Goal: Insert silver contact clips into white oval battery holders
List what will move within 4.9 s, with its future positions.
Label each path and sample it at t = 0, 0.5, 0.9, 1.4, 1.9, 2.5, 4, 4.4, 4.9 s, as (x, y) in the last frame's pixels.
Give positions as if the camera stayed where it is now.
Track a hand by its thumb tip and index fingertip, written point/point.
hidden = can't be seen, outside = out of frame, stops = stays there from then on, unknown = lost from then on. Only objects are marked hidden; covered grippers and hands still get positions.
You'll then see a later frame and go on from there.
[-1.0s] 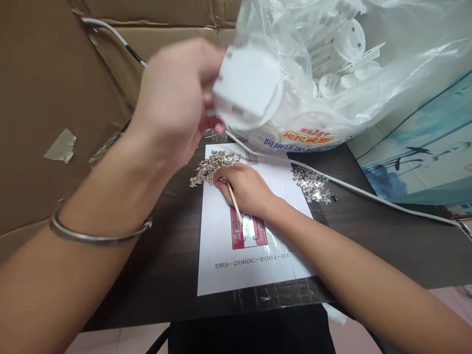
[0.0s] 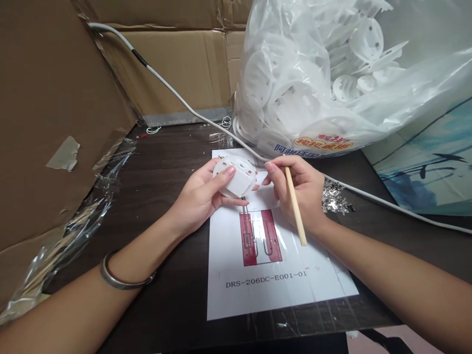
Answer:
white oval battery holder: (235, 176) (244, 178) (240, 180) (245, 176) (241, 176) (241, 176) (236, 177) stops
wooden stick: (295, 205) (302, 197) (291, 194) (296, 195) (309, 196) (309, 199) (304, 198) (299, 197) (296, 200)
silver contact clip: hidden hidden hidden hidden hidden hidden (262, 169) (258, 172) (253, 176)
left hand: (242, 165)/(240, 167) (257, 192)/(256, 184) (244, 191)/(254, 178) (249, 186)/(259, 165) (239, 171)/(255, 167) (235, 166)/(255, 170) (229, 163)/(251, 170) stops
right hand: (262, 166)/(264, 170) (259, 166)/(258, 167) (247, 172)/(250, 170) (253, 171)/(257, 164) (265, 162)/(265, 163) (255, 167)/(261, 171) (259, 169)/(264, 172) (256, 174)/(259, 175) (253, 184)/(255, 186)

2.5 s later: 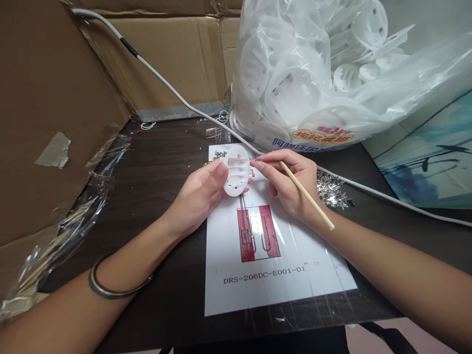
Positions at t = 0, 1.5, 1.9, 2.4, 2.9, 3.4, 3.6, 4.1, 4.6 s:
white oval battery holder: (237, 171) (231, 172) (230, 172) (231, 173) (229, 175) (225, 176) (224, 175) (234, 178) (241, 182)
wooden stick: (307, 195) (302, 193) (297, 192) (294, 196) (302, 192) (308, 180) (309, 178) (307, 184) (304, 186)
silver contact clip: hidden (258, 165) (255, 167) (250, 171) (246, 176) (245, 176) (245, 174) stops
left hand: (229, 160)/(252, 165) (222, 157)/(247, 165) (223, 157)/(247, 166) (221, 159)/(250, 164) (220, 160)/(248, 168) (217, 160)/(242, 172) (213, 155)/(240, 168) (236, 167)/(246, 171) (239, 178)/(245, 170)
right hand: (252, 162)/(258, 166) (256, 164)/(261, 167) (253, 169)/(256, 170) (250, 180)/(252, 182) (242, 181)/(250, 187) (244, 181)/(251, 184) (247, 174)/(251, 179) (241, 175)/(255, 180) (241, 175)/(255, 177)

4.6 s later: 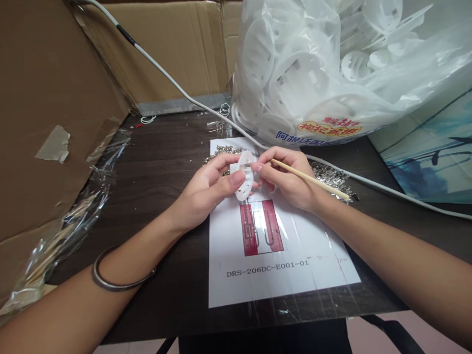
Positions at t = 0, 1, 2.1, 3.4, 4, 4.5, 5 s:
wooden stick: (310, 179) (309, 181) (315, 174) (315, 173) (302, 149) stops
left hand: (243, 170)/(248, 163) (246, 174)/(248, 159) (227, 154)/(256, 164) (225, 155)/(248, 166) (243, 166)/(257, 169) (241, 165)/(256, 172) (243, 165)/(253, 172)
right hand: (244, 168)/(258, 171) (244, 170)/(260, 171) (254, 162)/(265, 172) (259, 160)/(257, 164) (258, 149)/(265, 164) (256, 151)/(266, 164) (254, 152)/(263, 167)

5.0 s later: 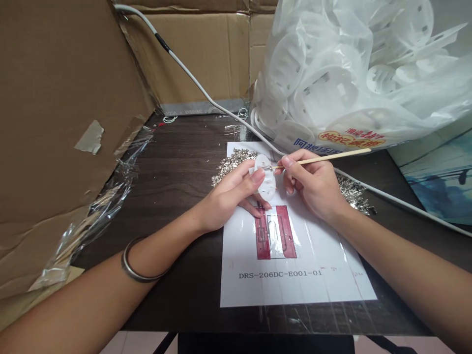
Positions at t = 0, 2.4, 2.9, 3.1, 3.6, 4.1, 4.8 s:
white oval battery holder: (264, 177) (259, 178) (254, 178) stops
wooden stick: (322, 158) hidden hidden hidden (310, 188) (310, 163) (309, 165)
silver contact clip: (268, 169) (264, 169) (258, 169) (259, 168) (256, 167) (259, 167) (259, 168)
left hand: (268, 168)/(270, 176) (261, 165)/(256, 183) (259, 164)/(256, 180) (255, 163)/(254, 181) (253, 160)/(250, 183) (258, 162)/(255, 184) (258, 163)/(259, 182)

